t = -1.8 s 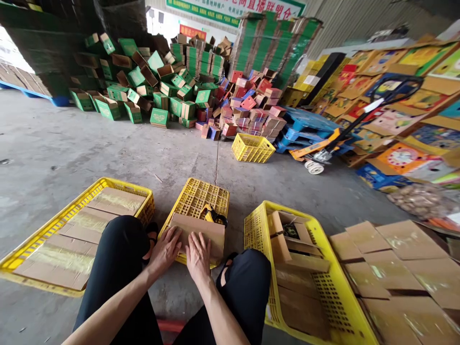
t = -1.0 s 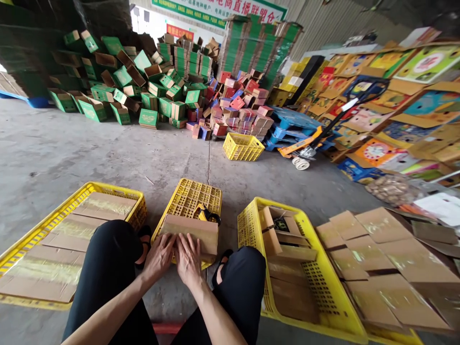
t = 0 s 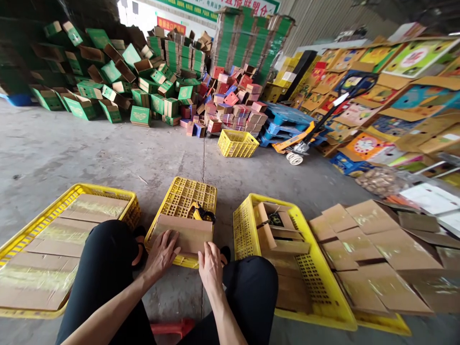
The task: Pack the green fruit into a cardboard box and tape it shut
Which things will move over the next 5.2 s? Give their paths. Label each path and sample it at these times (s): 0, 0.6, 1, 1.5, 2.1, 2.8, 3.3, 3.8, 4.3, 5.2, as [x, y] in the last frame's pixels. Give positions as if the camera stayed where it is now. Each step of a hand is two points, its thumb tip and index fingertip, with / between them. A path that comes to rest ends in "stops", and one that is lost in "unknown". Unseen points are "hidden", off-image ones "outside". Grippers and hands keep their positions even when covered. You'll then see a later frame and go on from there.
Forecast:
left hand: [178, 247]/[180, 233] [182, 247]/[184, 233] [181, 243]/[182, 231] [181, 242]/[178, 227] [174, 241]/[167, 226] [182, 248]/[181, 232] [180, 250]/[184, 238] [182, 246]/[182, 231] [178, 241]/[179, 227] [184, 252]/[183, 234]
right hand: [202, 250]/[204, 241] [199, 240]/[204, 230] [188, 245]/[195, 233] [188, 246]/[195, 232] [188, 245]/[196, 231] [186, 247]/[192, 234] [189, 248]/[187, 238] [192, 245]/[198, 235] [184, 244]/[184, 229] [192, 246]/[202, 232]

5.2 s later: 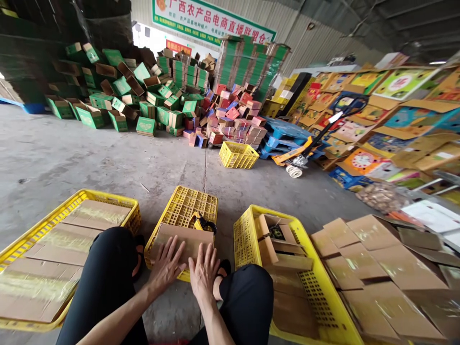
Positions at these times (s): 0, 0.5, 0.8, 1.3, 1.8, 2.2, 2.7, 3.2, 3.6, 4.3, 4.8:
left hand: [184, 263]/[183, 243] [173, 267]/[187, 255] [176, 264]/[183, 250] [177, 250]/[174, 234] [180, 252]/[185, 241] [179, 250]/[182, 242] [178, 257]/[178, 236] [176, 256]/[182, 245] [177, 255]/[187, 244] [180, 245]/[181, 231] [176, 242]/[180, 231]
right hand: [192, 257]/[202, 243] [182, 271]/[180, 253] [181, 265]/[183, 250] [188, 251]/[197, 239] [187, 251]/[187, 238] [190, 254]/[185, 245] [197, 260]/[202, 242] [200, 258]/[198, 248] [185, 259]/[183, 248] [179, 249]/[182, 236] [178, 244]/[182, 231]

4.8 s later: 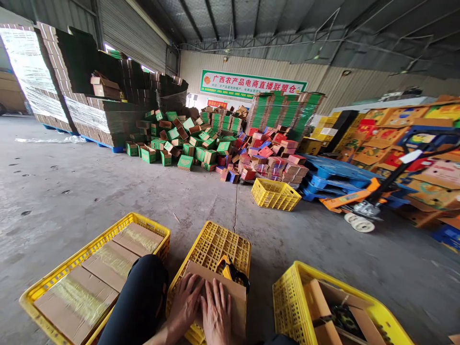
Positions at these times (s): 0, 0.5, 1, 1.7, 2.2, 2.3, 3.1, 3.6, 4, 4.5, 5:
small brown cardboard box: [214, 296] [212, 297] [211, 298] [208, 300] [208, 300] [208, 300] [207, 300] stops
left hand: [199, 295]/[204, 280] [197, 291]/[195, 272] [200, 303]/[201, 281] [199, 313]/[204, 292] [198, 312]/[203, 292] [197, 312]/[203, 293] [198, 319]/[204, 297] [197, 317]/[203, 299] [199, 322]/[204, 300] [199, 320]/[198, 285] [189, 315]/[189, 280]
right hand: [200, 298]/[206, 281] [222, 307]/[231, 292] [219, 318]/[231, 303] [207, 325]/[214, 306] [224, 318]/[234, 305] [224, 318]/[235, 306] [208, 329]/[218, 307] [210, 321]/[218, 302] [218, 313]/[227, 298] [209, 322]/[219, 303] [219, 318]/[231, 304]

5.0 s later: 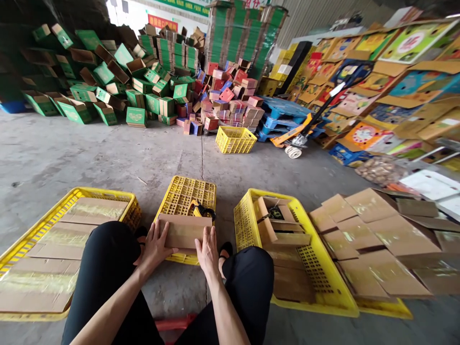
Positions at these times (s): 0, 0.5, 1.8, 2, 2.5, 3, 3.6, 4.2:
left hand: [173, 245]/[166, 223] [174, 247]/[180, 231] [179, 247]/[186, 233] [179, 240]/[180, 227] [179, 241]/[178, 227] [178, 241]/[180, 227] [178, 249]/[186, 237] [172, 249]/[171, 230]
right hand: [196, 239]/[205, 228] [189, 247]/[196, 232] [193, 241]/[195, 231] [194, 239]/[198, 229] [187, 238]/[193, 226] [183, 246]/[181, 232] [191, 247]/[188, 238] [205, 243]/[205, 237]

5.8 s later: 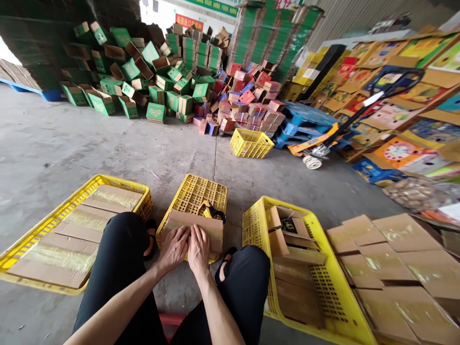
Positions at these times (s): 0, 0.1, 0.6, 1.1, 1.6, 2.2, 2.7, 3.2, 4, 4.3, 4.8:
right hand: [192, 238]/[191, 225] [192, 237]/[191, 226] [197, 236]/[199, 225] [207, 237]/[213, 227] [196, 249]/[200, 233] [200, 253]/[194, 243] [210, 244]/[214, 233] [210, 240]/[217, 231] [193, 252]/[199, 238] [194, 253]/[194, 238] [193, 249]/[193, 237]

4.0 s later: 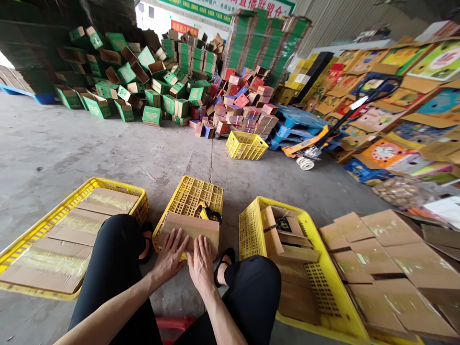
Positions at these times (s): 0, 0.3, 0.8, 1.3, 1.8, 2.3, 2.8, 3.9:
left hand: [186, 256]/[188, 237] [185, 255]/[192, 239] [180, 250]/[191, 237] [167, 249]/[183, 235] [162, 247]/[173, 231] [177, 250]/[189, 237] [183, 243]/[192, 232] [176, 232]/[179, 221]
right hand: [190, 252]/[195, 238] [190, 253]/[191, 238] [189, 249]/[189, 237] [197, 247]/[198, 238] [208, 251]/[212, 242] [193, 247]/[195, 236] [188, 238]/[188, 230] [193, 234]/[193, 226]

